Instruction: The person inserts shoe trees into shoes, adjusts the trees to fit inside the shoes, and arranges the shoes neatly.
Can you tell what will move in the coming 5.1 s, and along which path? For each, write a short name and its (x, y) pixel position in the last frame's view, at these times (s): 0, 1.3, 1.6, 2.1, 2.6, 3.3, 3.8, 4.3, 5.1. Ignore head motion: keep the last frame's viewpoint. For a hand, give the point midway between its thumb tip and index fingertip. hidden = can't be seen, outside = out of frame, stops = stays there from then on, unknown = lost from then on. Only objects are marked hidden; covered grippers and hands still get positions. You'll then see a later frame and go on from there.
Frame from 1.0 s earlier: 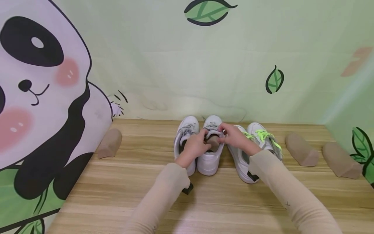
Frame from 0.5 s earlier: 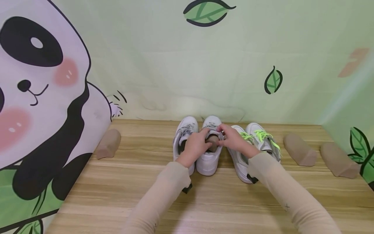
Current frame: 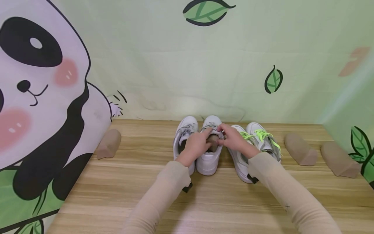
left hand: (208, 134) (207, 138) (206, 138) (191, 133) (168, 131) (143, 136) (126, 138) (121, 140) (118, 142)
right hand: (213, 135) (211, 134) (211, 134) (211, 133) (206, 130) (202, 129) unknown

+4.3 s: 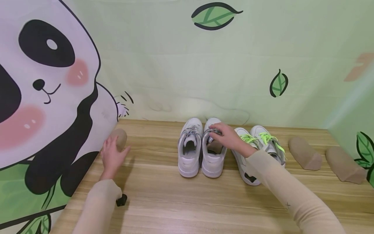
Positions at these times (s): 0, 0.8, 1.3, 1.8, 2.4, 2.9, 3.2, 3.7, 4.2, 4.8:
brown shoe tree: (118, 140) (118, 140) (118, 139) (118, 139) (117, 140) (117, 140) (117, 140) (116, 141) (121, 141) (128, 140)
left hand: (127, 140) (124, 142) (122, 141) (121, 142) (119, 144) (117, 145) (116, 146) (117, 146) (122, 145) (128, 143)
right hand: (206, 129) (198, 132) (194, 134) (190, 134) stops

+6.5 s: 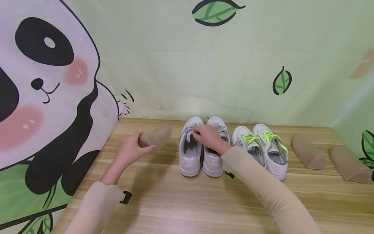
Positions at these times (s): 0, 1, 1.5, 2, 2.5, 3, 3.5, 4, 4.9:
brown shoe tree: (156, 136) (174, 145) (182, 150) (185, 150) (189, 148) (191, 149) stops
left hand: (151, 138) (166, 146) (174, 148) (177, 148) (181, 149) (185, 153) (189, 153) stops

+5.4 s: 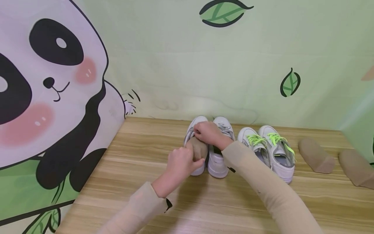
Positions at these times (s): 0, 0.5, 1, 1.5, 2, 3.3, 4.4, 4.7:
left hand: (195, 153) (196, 154) (196, 151) (195, 148) (197, 143) (192, 144) (193, 141) (193, 140)

